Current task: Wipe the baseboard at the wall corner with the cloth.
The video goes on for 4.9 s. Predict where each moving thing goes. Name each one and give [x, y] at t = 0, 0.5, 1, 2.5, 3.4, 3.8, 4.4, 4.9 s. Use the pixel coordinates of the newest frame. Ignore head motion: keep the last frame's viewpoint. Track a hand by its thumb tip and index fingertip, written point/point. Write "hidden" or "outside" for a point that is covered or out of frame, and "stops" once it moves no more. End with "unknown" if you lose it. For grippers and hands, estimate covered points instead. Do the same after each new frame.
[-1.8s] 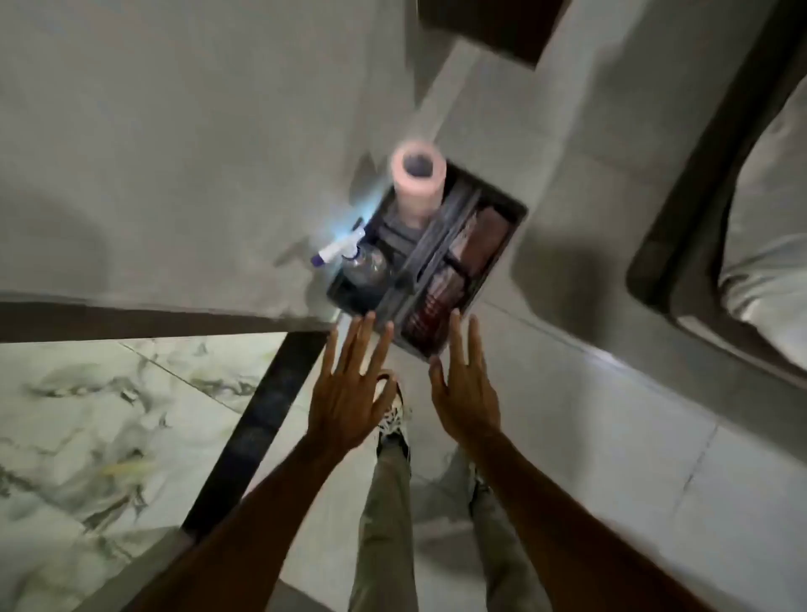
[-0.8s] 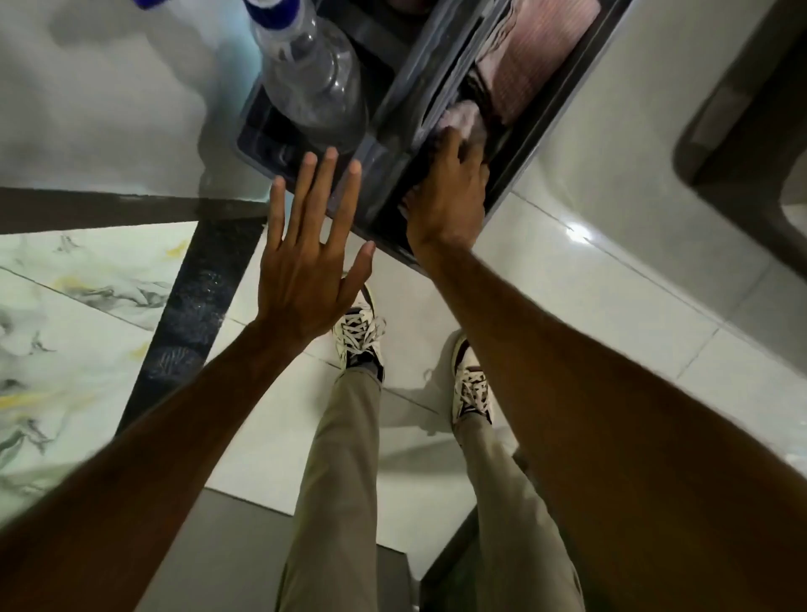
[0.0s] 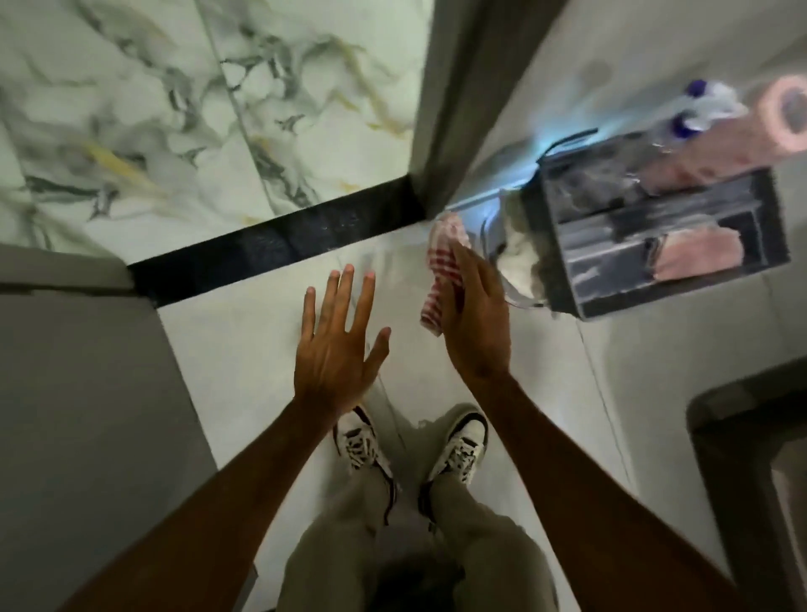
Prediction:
red and white checkered cloth: [443, 268] [362, 238] [363, 200] [359, 205] [343, 210] [344, 214] [309, 213] [295, 215]
left hand: [388, 326]/[364, 274] [326, 309]/[310, 283] [340, 285]/[335, 260] [336, 281]/[329, 257] [325, 280]/[311, 259] [319, 287]/[303, 267] [316, 287]/[301, 268] [297, 300]/[280, 281]
right hand: [433, 286]/[456, 245] [359, 241]/[368, 229] [358, 213]/[368, 192] [356, 220]/[363, 197] [338, 225]/[345, 202] [335, 226]/[349, 205] [310, 230]/[313, 207] [297, 232]/[296, 207]

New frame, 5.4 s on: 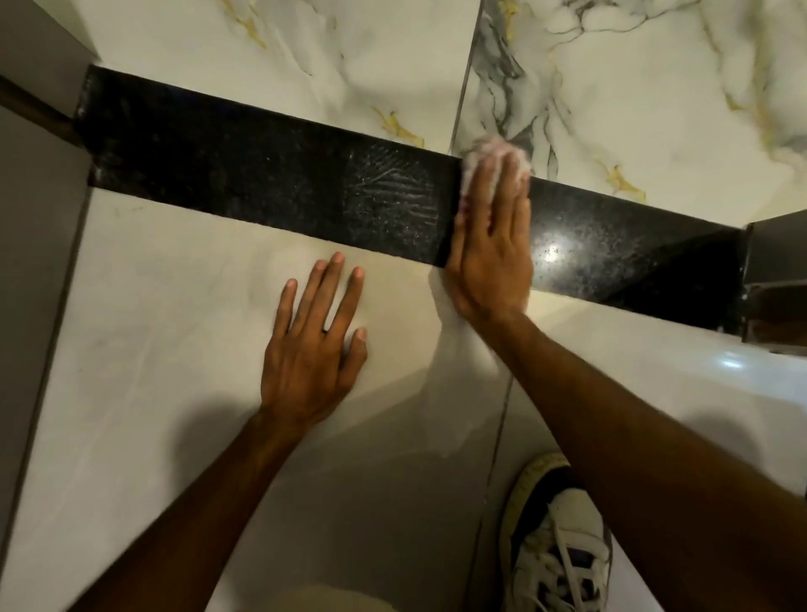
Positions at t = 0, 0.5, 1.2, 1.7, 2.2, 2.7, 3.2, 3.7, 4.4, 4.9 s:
red and white checkered cloth: [493, 170] [412, 152] [403, 216] [382, 202] [303, 188] [242, 147] [170, 132] [249, 103] [433, 219] [598, 229]
left hand: [360, 322]/[349, 268] [321, 312]/[303, 258] [314, 311]/[293, 260] [299, 323]/[275, 266] [274, 311]/[234, 263] [265, 311]/[213, 268] [263, 309]/[209, 272] [268, 313]/[208, 274] [397, 348]/[378, 287] [480, 343]/[476, 281]
right hand: [468, 211]/[501, 162] [395, 196]/[418, 141] [394, 268]/[399, 207] [372, 254]/[378, 193] [307, 237]/[295, 174] [249, 195]/[236, 131] [186, 181]/[161, 114] [245, 149]/[245, 83] [428, 270]/[435, 209] [568, 268]/[605, 217]

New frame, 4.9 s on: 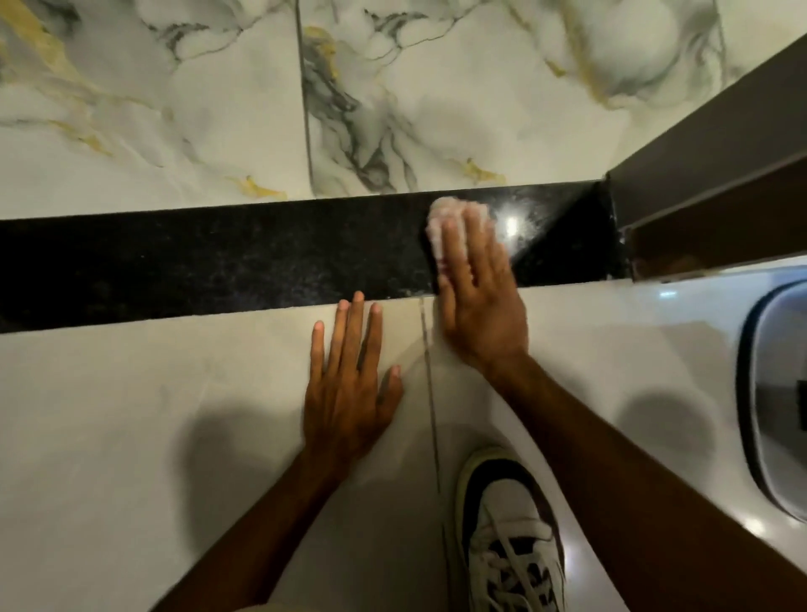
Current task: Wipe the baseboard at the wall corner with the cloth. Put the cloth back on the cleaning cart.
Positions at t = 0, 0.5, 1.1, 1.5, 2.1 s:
red and white checkered cloth: [456, 227] [553, 214] [700, 380] hidden hidden
left hand: [392, 362]/[368, 306] [395, 359]/[377, 303] [536, 597]/[505, 407] unknown
right hand: [445, 270]/[459, 214] [523, 242]/[556, 199] [750, 414]/[696, 352] unknown

